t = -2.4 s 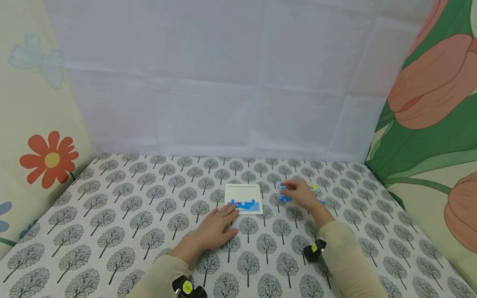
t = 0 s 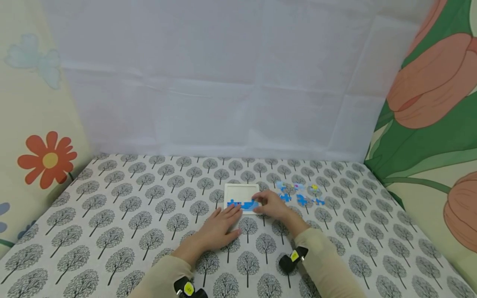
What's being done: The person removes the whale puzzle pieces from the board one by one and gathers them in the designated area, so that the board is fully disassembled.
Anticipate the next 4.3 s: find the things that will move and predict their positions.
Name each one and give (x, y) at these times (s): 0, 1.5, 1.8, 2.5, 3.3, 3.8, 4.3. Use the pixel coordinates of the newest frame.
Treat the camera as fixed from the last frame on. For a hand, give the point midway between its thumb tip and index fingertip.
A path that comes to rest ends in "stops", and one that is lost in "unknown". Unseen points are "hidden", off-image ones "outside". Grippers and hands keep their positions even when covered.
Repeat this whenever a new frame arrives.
light blue puzzle piece: (253, 204) (254, 203) (257, 201) (278, 198) (314, 201) (322, 209) (325, 212)
right hand: (237, 203) (237, 202) (240, 199) (261, 195) (294, 199) (304, 206) (307, 208)

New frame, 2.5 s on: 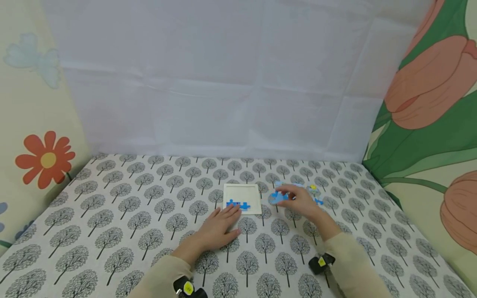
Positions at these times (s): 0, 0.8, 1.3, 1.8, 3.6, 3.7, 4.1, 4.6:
light blue puzzle piece: (277, 198) (312, 201) (320, 209) (323, 212) stops
right hand: (260, 195) (293, 199) (303, 206) (306, 208) (305, 210) (305, 210) (306, 207) (298, 199)

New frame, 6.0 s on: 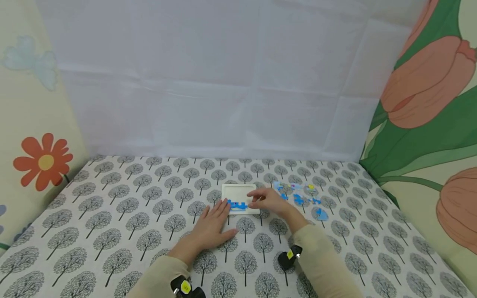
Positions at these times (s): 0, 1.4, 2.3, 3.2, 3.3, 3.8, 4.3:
blue and white puzzle piece: (241, 207) (242, 206) (242, 205) (249, 203) (252, 202) (275, 203) (294, 205)
right hand: (232, 199) (227, 205) (227, 205) (235, 201) (238, 201) (260, 202) (279, 204)

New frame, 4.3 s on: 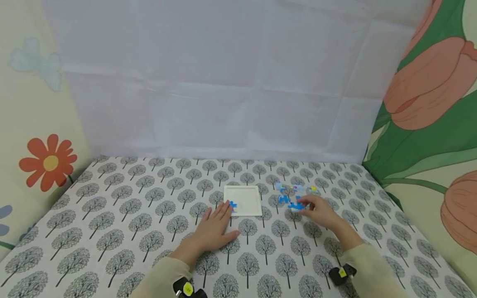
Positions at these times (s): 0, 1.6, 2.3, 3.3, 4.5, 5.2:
blue and white puzzle piece: (297, 206) (305, 213) stops
right hand: (281, 205) (291, 212) (290, 213) (289, 207) (231, 200) (219, 206)

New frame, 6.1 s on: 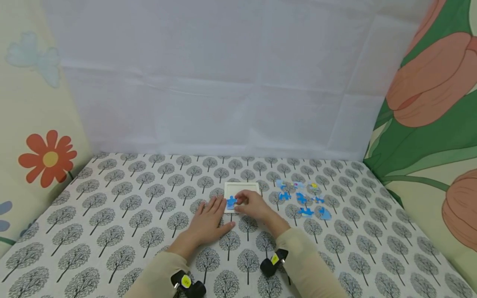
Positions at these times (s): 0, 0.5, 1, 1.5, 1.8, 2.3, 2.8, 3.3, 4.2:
bright blue corner puzzle piece: (231, 201) (231, 202) (231, 203) (232, 203) (237, 200) (256, 197) (276, 199) (286, 203) hidden
right hand: (219, 202) (219, 204) (219, 205) (219, 205) (225, 202) (243, 198) (262, 200) (272, 206) unknown

